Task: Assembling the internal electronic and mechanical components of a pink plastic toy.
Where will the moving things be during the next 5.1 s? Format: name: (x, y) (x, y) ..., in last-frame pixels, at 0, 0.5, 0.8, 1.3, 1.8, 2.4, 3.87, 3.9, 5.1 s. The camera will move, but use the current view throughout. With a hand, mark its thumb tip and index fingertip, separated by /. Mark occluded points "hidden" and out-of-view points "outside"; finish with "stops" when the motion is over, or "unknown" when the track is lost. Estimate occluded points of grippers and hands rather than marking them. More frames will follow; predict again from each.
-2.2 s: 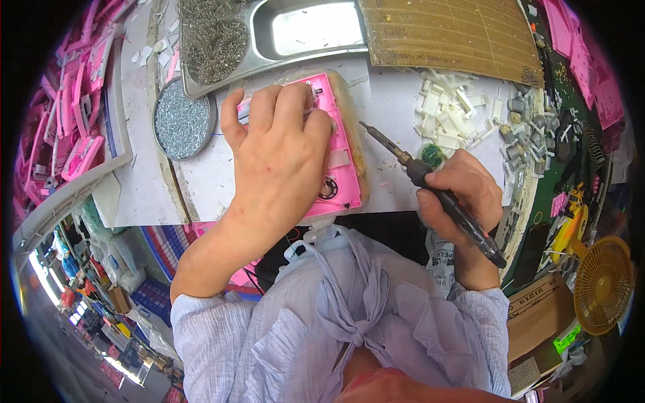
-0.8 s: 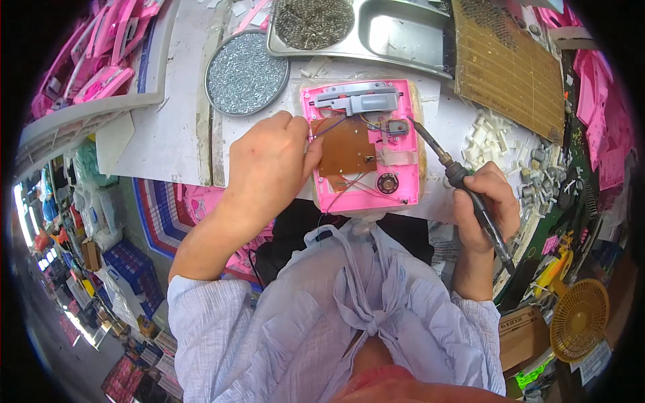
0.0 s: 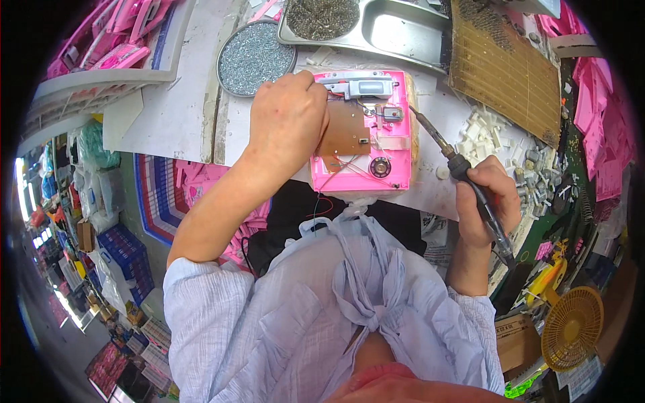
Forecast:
black soldering iron: (468, 179) (461, 162) (428, 143) (448, 114) (410, 76) (429, 121) (425, 162) (426, 162) (422, 150)
thin red and blue wires: (333, 97) (338, 98) (349, 100) (359, 86) (362, 84) (362, 103) (349, 106) stops
left hand: (319, 107)/(317, 98) (318, 107)/(317, 102) (333, 108)/(328, 103) (357, 97)/(354, 93) (356, 101)/(360, 96) (357, 109)/(350, 106) (351, 108)/(344, 105) stops
right hand: (453, 181)/(473, 171) (443, 172)/(465, 154) (418, 164)/(435, 135) (425, 141)/(450, 103) (374, 91)/(393, 50) (394, 130)/(412, 103) (410, 160)/(414, 151) (411, 159)/(416, 149) (411, 144)/(411, 131)

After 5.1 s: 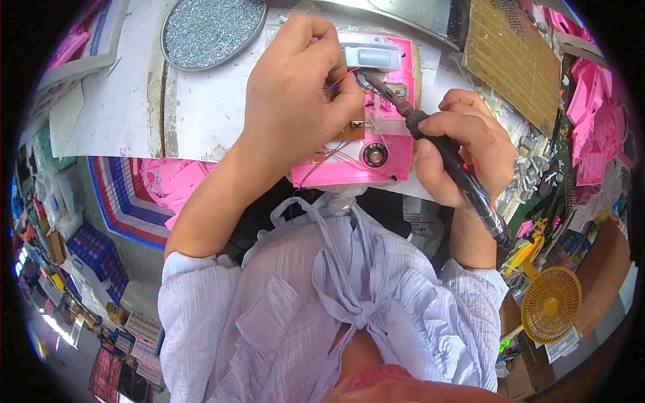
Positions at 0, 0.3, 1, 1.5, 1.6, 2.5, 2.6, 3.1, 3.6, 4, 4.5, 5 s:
black soldering iron: (437, 145) (438, 145) (468, 168) (483, 167) (486, 168) (473, 189) (470, 193) (463, 192) (461, 190) (466, 190) (474, 193) (465, 193)
left hand: (340, 76)/(332, 74) (342, 78)/(333, 74) (344, 76)/(331, 75) (373, 143)/(382, 133) (375, 141)/(384, 133) (364, 139)/(370, 130) (364, 138)/(369, 130) (360, 140)/(373, 131) (360, 139)/(373, 131) (360, 139)/(372, 130) (359, 143)/(369, 134) (355, 146)/(368, 138)
right hand: (421, 134)/(429, 123) (422, 136)/(428, 124) (456, 158)/(478, 147) (476, 170)/(495, 156) (471, 168)/(495, 152) (464, 190)/(475, 172) (460, 191)/(466, 174) (449, 189)/(451, 173) (443, 186)/(445, 172) (452, 186)/(456, 169) (463, 193)/(468, 173) (449, 189)/(453, 176)

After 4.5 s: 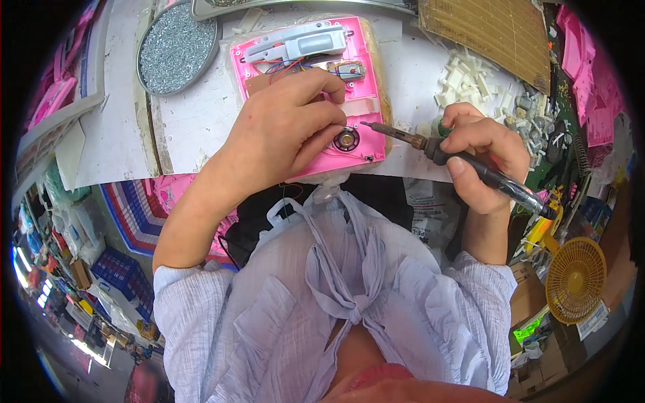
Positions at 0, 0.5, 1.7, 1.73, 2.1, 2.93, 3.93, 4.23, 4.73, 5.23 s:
black soldering iron: (459, 162) (448, 164) (446, 163) (445, 163) (452, 163) (477, 158) (464, 140) (430, 106) (416, 98) (416, 97)
left hand: (331, 131)/(336, 120) (328, 134)/(337, 124) (333, 131)/(334, 124) (333, 131)/(333, 124) (331, 133)/(334, 126) (268, 96)/(259, 79) (292, 76)/(284, 68) (293, 80)/(285, 70) (296, 76)/(287, 70) (297, 73)/(288, 71)
right hand: (447, 164)/(447, 140) (430, 161)/(430, 146) (426, 160)/(422, 143) (424, 159)/(420, 143) (431, 160)/(430, 143) (472, 163)/(474, 137) (460, 141)/(465, 114) (417, 101)/(419, 79) (388, 91)/(389, 71) (389, 91)/(392, 69)

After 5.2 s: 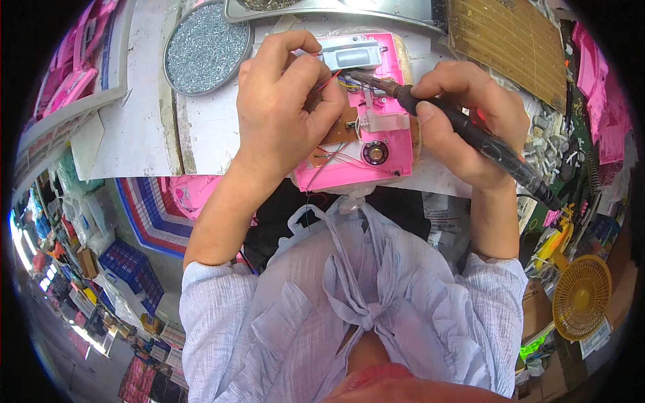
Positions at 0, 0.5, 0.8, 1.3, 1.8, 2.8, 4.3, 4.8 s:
black soldering iron: (445, 117) (475, 144) (488, 150) (494, 150) (571, 212) (592, 200) hidden hidden
thin red and blue wires: (330, 80) (328, 80) (327, 79) (327, 78) (314, 80) hidden hidden hidden
left hand: (330, 85)/(323, 82) (330, 85)/(321, 82) (328, 81)/(321, 79) (328, 84)/(322, 80) (328, 174)/(320, 146) (311, 174)/(304, 146) (374, 143)/(369, 99) (367, 136)/(374, 78)
right hand: (420, 110)/(424, 88) (461, 135)/(467, 115) (479, 147)/(489, 123) (488, 148)/(496, 122) (577, 215)/(581, 199) (595, 194)/(596, 195) (397, 114)/(403, 106) (386, 79)/(392, 82)

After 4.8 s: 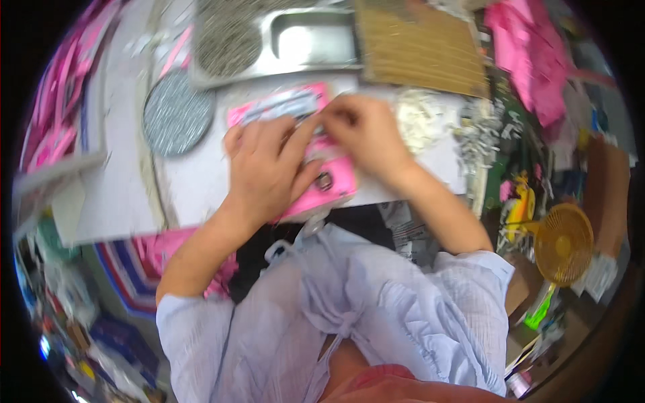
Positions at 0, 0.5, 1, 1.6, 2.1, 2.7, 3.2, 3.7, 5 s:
pink plastic back cover: hidden hidden (520, 43) (425, 68) (286, 108) (358, 92) (308, 140) (292, 152) (283, 156)
left hand: (316, 168)/(311, 120) (317, 175)/(314, 121) (323, 175)/(319, 129) (268, 158)/(288, 121) (264, 144)/(264, 120) (325, 212)/(309, 176) (286, 178)/(247, 122) (267, 187)/(239, 148) (286, 219)/(286, 222)
right hand: (321, 118)/(327, 119) (491, 33)/(498, 30) (529, 43)/(532, 39) (435, 112)/(451, 105) (364, 108)/(359, 64) (432, 112)/(420, 79) (368, 157)/(370, 116) (341, 166)/(328, 134) (290, 207)/(263, 195)

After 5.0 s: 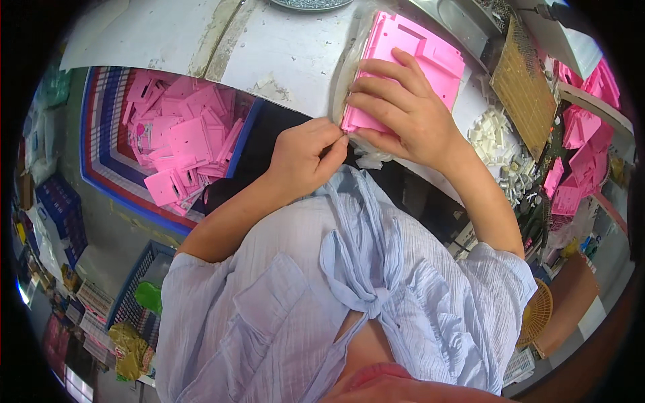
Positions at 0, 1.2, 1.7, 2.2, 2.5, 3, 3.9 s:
left hand: (343, 141)/(339, 144) (369, 110)/(406, 93) (351, 38)/(361, 24) outside outside (301, 18)/(297, 16) outside
right hand: (365, 131)/(358, 101) (445, 85)/(451, 90) outside outside outside (457, 57)/(457, 54) (452, 95)/(451, 90)

